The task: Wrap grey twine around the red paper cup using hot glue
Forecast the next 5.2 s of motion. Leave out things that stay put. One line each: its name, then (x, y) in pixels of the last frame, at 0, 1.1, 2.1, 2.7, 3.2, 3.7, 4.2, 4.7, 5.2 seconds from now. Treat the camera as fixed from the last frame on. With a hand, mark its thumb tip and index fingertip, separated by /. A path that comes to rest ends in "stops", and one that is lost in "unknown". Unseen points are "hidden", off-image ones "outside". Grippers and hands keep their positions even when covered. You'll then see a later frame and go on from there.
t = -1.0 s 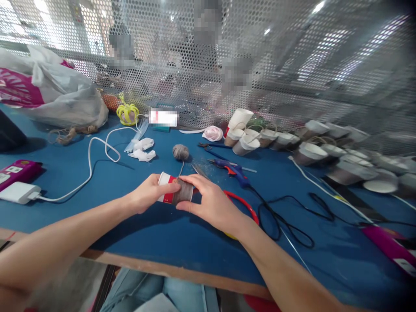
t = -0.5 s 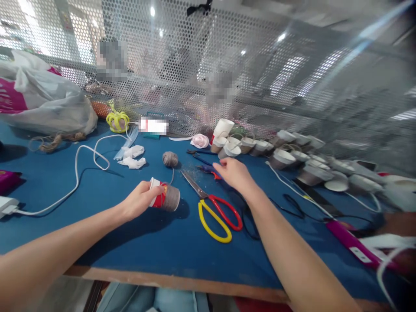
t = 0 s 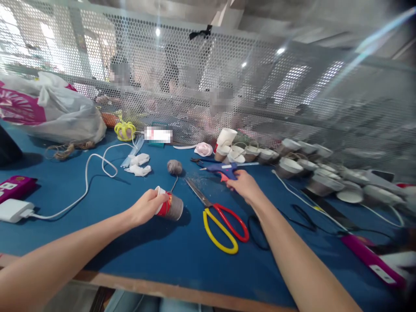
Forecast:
blue hot glue gun: (224, 171) (202, 202) (196, 211) (195, 212) (196, 209) (198, 202) stops
left hand: (169, 194)/(164, 206) (167, 193)/(168, 203) (165, 190)/(169, 199) (166, 189)/(169, 198) (166, 190)/(169, 200) (168, 194)/(164, 204) stops
right hand: (222, 177)/(223, 174) (198, 212)/(198, 217) (195, 218)/(204, 225) (195, 217)/(202, 225) (196, 216)/(202, 223) (201, 208)/(196, 214) (201, 208)/(198, 215) (201, 210)/(199, 218) (201, 209)/(200, 219)

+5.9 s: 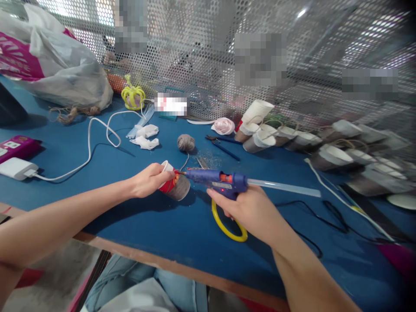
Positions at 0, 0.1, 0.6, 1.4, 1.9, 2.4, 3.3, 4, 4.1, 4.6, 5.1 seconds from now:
red paper cup partly wrapped in grey twine: (176, 185) (176, 185) (176, 184) (173, 180) (175, 184) (176, 183) (175, 180) (183, 194) (183, 194) (179, 193) (179, 195)
blue hot glue gun: (221, 181) (221, 181) (224, 184) (212, 202) (220, 191) (216, 180) (235, 166) (243, 170) stops
left hand: (176, 173)/(165, 184) (175, 173)/(166, 184) (175, 173)/(166, 185) (174, 170)/(174, 181) (175, 171)/(171, 182) (174, 172)/(168, 183) (174, 169)/(163, 181) (180, 185)/(165, 196) (180, 184)/(165, 195) (181, 180)/(173, 191) (180, 184)/(176, 192)
right hand: (210, 191)/(229, 212) (210, 191)/(231, 213) (211, 193)/(227, 215) (205, 205)/(211, 213) (213, 194)/(212, 203) (210, 194)/(207, 195) (236, 164)/(237, 169) (191, 161)/(178, 168) (186, 168)/(179, 168) (188, 172)/(189, 174) (193, 170)/(194, 174)

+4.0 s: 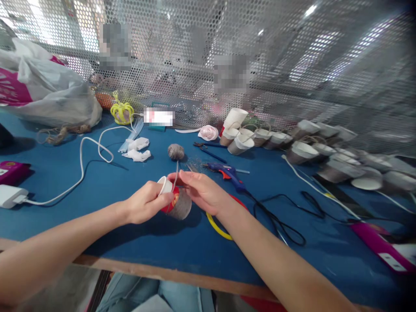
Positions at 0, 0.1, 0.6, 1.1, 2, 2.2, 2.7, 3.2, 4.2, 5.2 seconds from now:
red paper cup partly wrapped in grey twine: (177, 201) (176, 201) (173, 201) (173, 203) (178, 204) (179, 204) (179, 206) (179, 205) (169, 184) (164, 181)
left hand: (173, 193)/(160, 206) (173, 192)/(160, 205) (173, 188)/(167, 200) (173, 192)/(170, 200) (176, 199)/(168, 209) (176, 201)/(168, 211) (175, 204)/(162, 215) (175, 201)/(164, 212) (168, 177)/(171, 185) (163, 173)/(162, 182)
right hand: (180, 170)/(170, 177) (176, 177)/(170, 178) (179, 181)/(180, 182) (184, 178)/(184, 181) (180, 181)/(182, 187) (179, 181)/(183, 187) (180, 182)/(183, 188) (178, 182)/(183, 188) (177, 183)/(174, 173) (209, 180)/(220, 195)

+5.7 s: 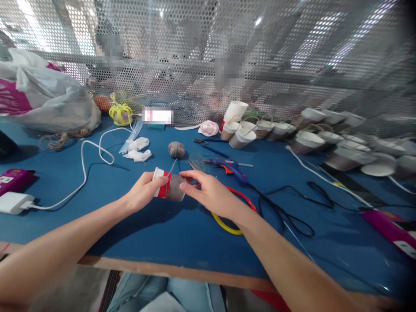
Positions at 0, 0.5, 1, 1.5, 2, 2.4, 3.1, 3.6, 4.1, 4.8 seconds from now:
red paper cup partly wrapped in grey twine: (169, 185) (178, 204) (173, 193) (167, 190) stops
blue hot glue gun: (229, 166) (229, 166) (228, 167) (224, 166) (209, 189) (206, 193) (204, 197) (204, 199) (201, 204) (205, 195)
left hand: (169, 177)/(168, 187) (177, 196)/(166, 204) (171, 184)/(169, 195) (168, 180)/(163, 190) (167, 179)/(165, 190) (167, 176)/(168, 189) (166, 176)/(169, 188) (166, 177)/(168, 188) stops
right hand: (181, 181)/(179, 175) (167, 165)/(161, 173) (230, 164)/(228, 161) (217, 178)/(219, 178) (203, 200)/(212, 210) (201, 202)/(200, 203) (201, 209)/(203, 208) (201, 210)/(202, 208) (198, 210)/(198, 209) (202, 202)/(202, 205)

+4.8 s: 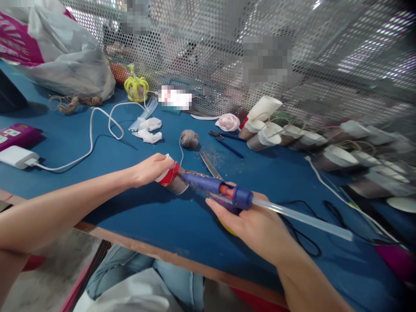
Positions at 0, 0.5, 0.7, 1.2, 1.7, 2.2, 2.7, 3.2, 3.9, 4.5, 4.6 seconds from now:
blue hot glue gun: (222, 191) (222, 191) (225, 184) (226, 188) (226, 185) (224, 190) (216, 201) (220, 192) (220, 195) (229, 182) (228, 179)
right hand: (212, 196)/(211, 200) (213, 196)/(210, 201) (214, 192)/(213, 195) (214, 194)/(213, 198) (213, 194)/(214, 196) (215, 196)/(213, 201) (208, 205)/(207, 206) (211, 200)/(209, 204) (212, 200)/(207, 205) (214, 192)/(233, 213) (213, 191)/(234, 212)

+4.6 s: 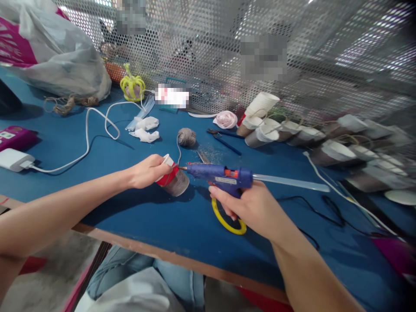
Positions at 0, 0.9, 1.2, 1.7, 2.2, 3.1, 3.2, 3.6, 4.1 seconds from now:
red paper cup partly wrapped in grey twine: (173, 179) (174, 179) (174, 179) (174, 179) (176, 177) (178, 183) (178, 185) (179, 194) (183, 195)
blue hot glue gun: (225, 177) (228, 183) (228, 182) (234, 164) (239, 155) (259, 166) stops
left hand: (172, 168)/(165, 176) (171, 169)/(166, 179) (171, 170)/(166, 180) (172, 171)/(170, 183) (172, 169)/(162, 179) (177, 169)/(169, 182) (175, 168)/(170, 180) (179, 177)/(170, 188) (181, 181)/(169, 194)
right hand: (210, 189)/(231, 209) (212, 191)/(235, 216) (212, 192)/(236, 216) (222, 177)/(225, 183) (239, 157)/(238, 157) (206, 148)/(202, 157) (210, 147)/(205, 158) (205, 148)/(202, 160) (196, 154)/(194, 165)

